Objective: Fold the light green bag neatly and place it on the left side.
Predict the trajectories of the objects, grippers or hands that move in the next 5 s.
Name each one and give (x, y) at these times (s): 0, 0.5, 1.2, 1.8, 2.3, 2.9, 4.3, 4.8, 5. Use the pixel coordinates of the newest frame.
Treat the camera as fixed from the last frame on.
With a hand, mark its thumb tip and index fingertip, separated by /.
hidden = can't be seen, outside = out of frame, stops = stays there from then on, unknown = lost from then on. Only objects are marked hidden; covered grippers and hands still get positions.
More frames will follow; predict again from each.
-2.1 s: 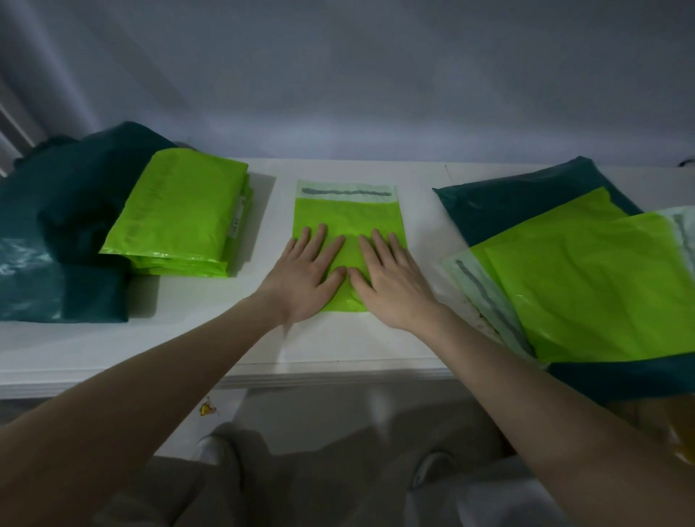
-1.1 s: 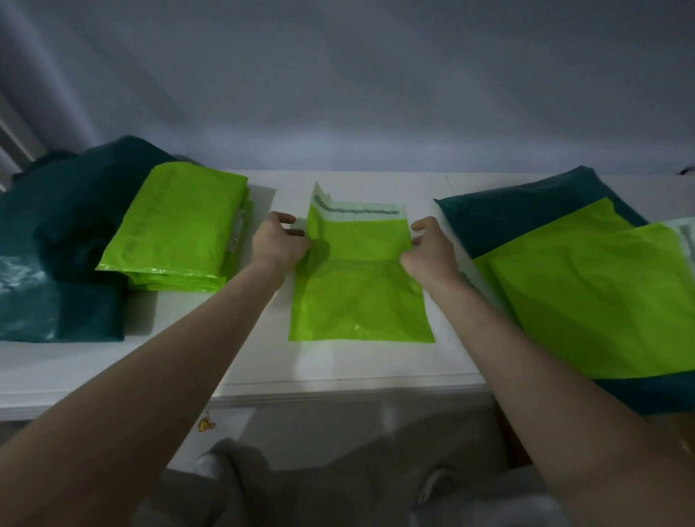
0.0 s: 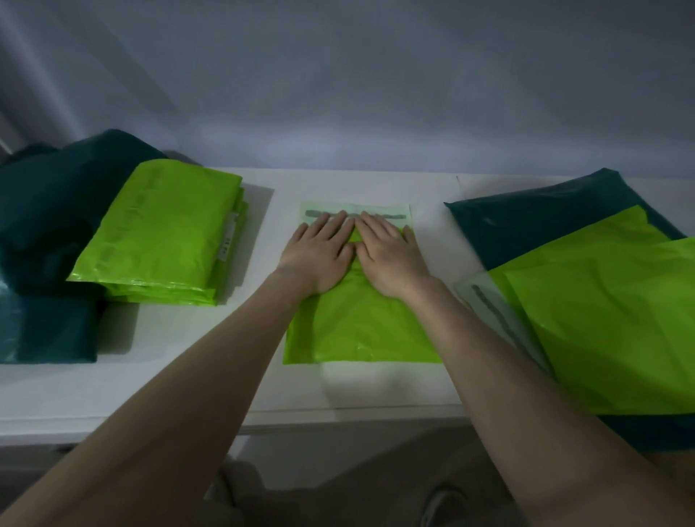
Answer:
light green mailer bag: (356, 280) (358, 280) (363, 280) (361, 287) (365, 270) (369, 257) (371, 274) stops
left hand: (350, 240)/(351, 211) (353, 242)/(319, 206) (322, 251)/(301, 213) (323, 263)/(302, 236) (323, 256)/(317, 242) (300, 228)/(311, 232) (327, 258)/(313, 225) (331, 268)/(317, 234) (333, 267)/(321, 241)
right hand: (357, 239)/(356, 213) (359, 240)/(391, 212) (412, 259)/(425, 221) (408, 275)/(420, 246) (421, 269)/(435, 248) (433, 246)/(423, 243) (416, 270)/(417, 227) (424, 271)/(414, 232) (426, 276)/(410, 240)

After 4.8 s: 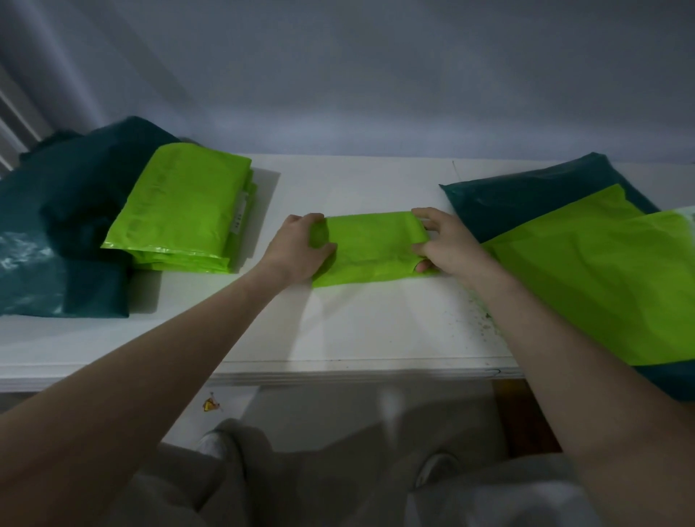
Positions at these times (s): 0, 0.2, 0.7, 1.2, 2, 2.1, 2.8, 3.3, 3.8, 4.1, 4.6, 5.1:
light green mailer bag: (370, 248) (371, 246) (372, 246) (366, 251) (365, 252) (365, 252) (378, 247) (387, 232) (382, 224) stops
left hand: (333, 242)/(321, 212) (335, 241)/(324, 218) (339, 228)/(332, 204) (358, 242)/(355, 222) (353, 247)/(344, 225) (355, 249)/(344, 222) (342, 252)/(345, 232) (328, 267)/(334, 236) (336, 264)/(333, 245) (340, 264)/(340, 240) (361, 252)/(341, 251) (382, 263)/(374, 246)
right hand: (418, 246)/(410, 210) (420, 249)/(406, 217) (403, 229)/(407, 211) (364, 237)/(357, 217) (374, 233)/(382, 222) (375, 234)/(386, 216) (394, 228)/(400, 212) (365, 264)/(368, 233) (346, 263)/(347, 241) (347, 269)/(352, 244) (370, 267)/(379, 254) (389, 268)/(394, 244)

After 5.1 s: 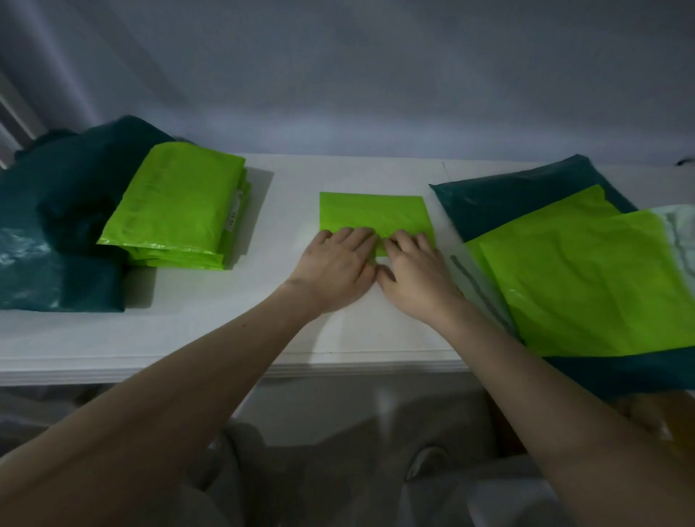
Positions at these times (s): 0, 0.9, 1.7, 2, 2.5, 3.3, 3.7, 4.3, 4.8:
light green mailer bag: (376, 223) (378, 219) (360, 236) (347, 216) (240, 180) (185, 194) (189, 199) (187, 189) (187, 189)
left hand: (372, 260)/(365, 244) (403, 261)/(390, 241) (336, 244)/(330, 216) (321, 204)/(321, 190) (180, 169)/(194, 146) (140, 188)/(164, 156) (172, 194)/(172, 160) (198, 171)/(197, 128) (348, 162)/(344, 120)
right hand: (380, 264)/(384, 242) (418, 249)/(426, 244) (383, 245)/(394, 212) (374, 228)/(376, 193) (255, 194)/(273, 174) (185, 205)/(204, 165) (187, 201)/(207, 168) (227, 180)/(243, 142) (375, 175)/(391, 137)

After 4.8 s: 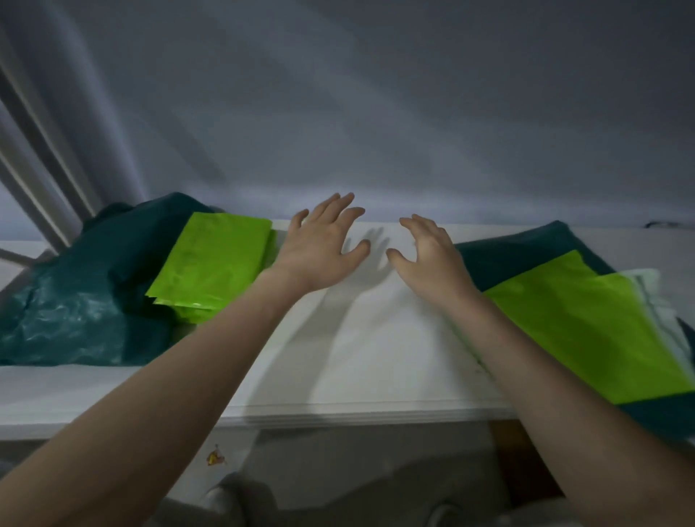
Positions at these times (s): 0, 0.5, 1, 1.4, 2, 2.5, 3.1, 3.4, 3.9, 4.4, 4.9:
light green mailer bag with crinkled flap: (592, 331) (592, 331) (535, 335) (516, 325) (401, 244) (355, 278) (345, 280) (350, 293) (365, 301) (353, 294) (348, 290)
light green mailer bag: (548, 274) (548, 274) (548, 274) (548, 274) (548, 274) (548, 274) (506, 346) (513, 330) (533, 313) stops
left hand: (367, 238)/(362, 204) (503, 293)/(495, 256) (554, 325)/(536, 284) (541, 316)/(526, 291) (417, 264)/(393, 229) (340, 296)/(324, 265) (328, 294)/(311, 261) (337, 303)/(304, 257) (356, 305)/(346, 284) (367, 333)/(361, 296) (364, 324)/(357, 291)
right hand: (389, 247)/(400, 216) (514, 282)/(527, 251) (560, 320)/(582, 289) (554, 321)/(573, 282) (455, 270)/(479, 248) (400, 302)/(412, 275) (400, 321)/(401, 287) (411, 315)/(412, 292) (437, 297)/(436, 271) (378, 329)/(377, 301) (388, 324)/(390, 291)

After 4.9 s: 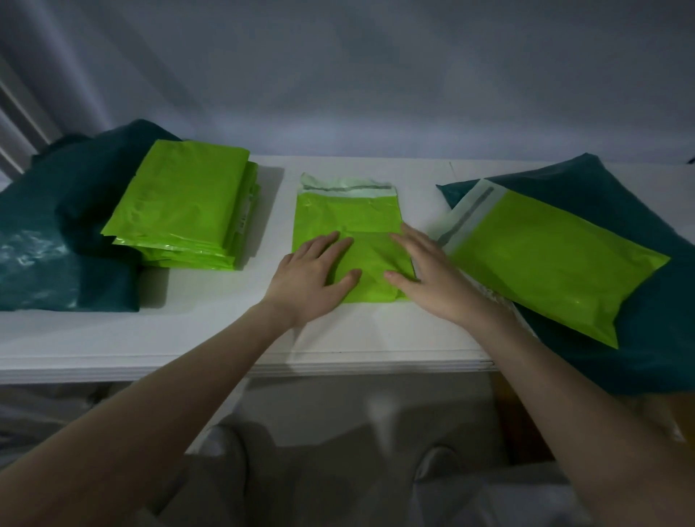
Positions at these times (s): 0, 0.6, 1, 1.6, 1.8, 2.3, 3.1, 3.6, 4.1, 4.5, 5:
light green mailer bag with crinkled flap: (350, 239) (352, 242) (350, 243) (349, 249) (356, 269) (357, 275) (354, 276) (357, 277) (358, 274) (364, 254) (361, 225)
left hand: (357, 269)/(350, 233) (349, 297)/(333, 248) (348, 302)/(335, 243) (345, 255)/(341, 248) (341, 246)/(338, 264) (346, 226)/(340, 199) (343, 238)/(314, 191) (332, 233)/(316, 192) (322, 264)/(288, 237) (326, 232)/(326, 233) (338, 224)/(334, 210)
right hand: (384, 269)/(388, 234) (402, 297)/(401, 253) (416, 294)/(396, 266) (362, 255)/(369, 245) (371, 257)/(376, 261) (357, 228)/(367, 201) (349, 242)/(369, 203) (363, 230)/(377, 193) (384, 262)/(417, 236) (385, 253)/(421, 219) (383, 223)/(388, 209)

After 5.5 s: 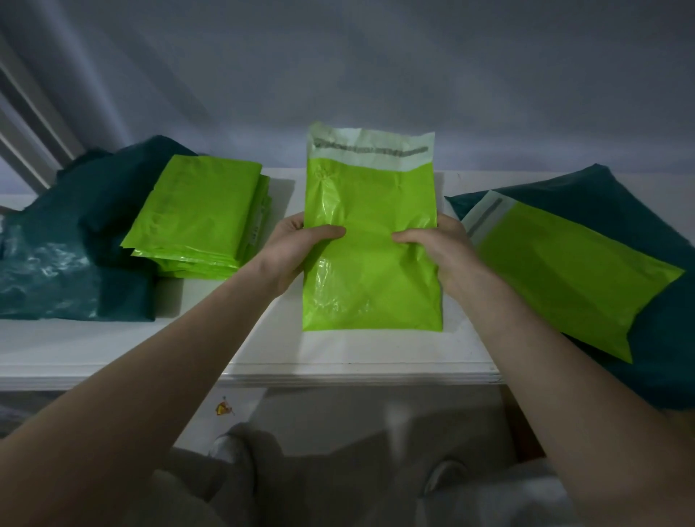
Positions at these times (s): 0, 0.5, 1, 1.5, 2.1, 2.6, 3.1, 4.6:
light green mailer bag with crinkled flap: (370, 231) (375, 228) (387, 231) (383, 258) (383, 278) (382, 277) stops
left hand: (343, 233)/(345, 222) (322, 228)/(331, 220) (313, 225)/(321, 226) (329, 218)/(336, 229) (337, 249)/(326, 237) (345, 254)/(343, 251) (343, 265)/(334, 247) (373, 273)/(371, 244)
right hand: (389, 240)/(394, 219) (410, 235)/(407, 225) (426, 229)/(418, 217) (449, 226)/(437, 227) (423, 261)/(420, 238) (423, 260)/(424, 248) (428, 260)/(421, 259) (377, 265)/(374, 247)

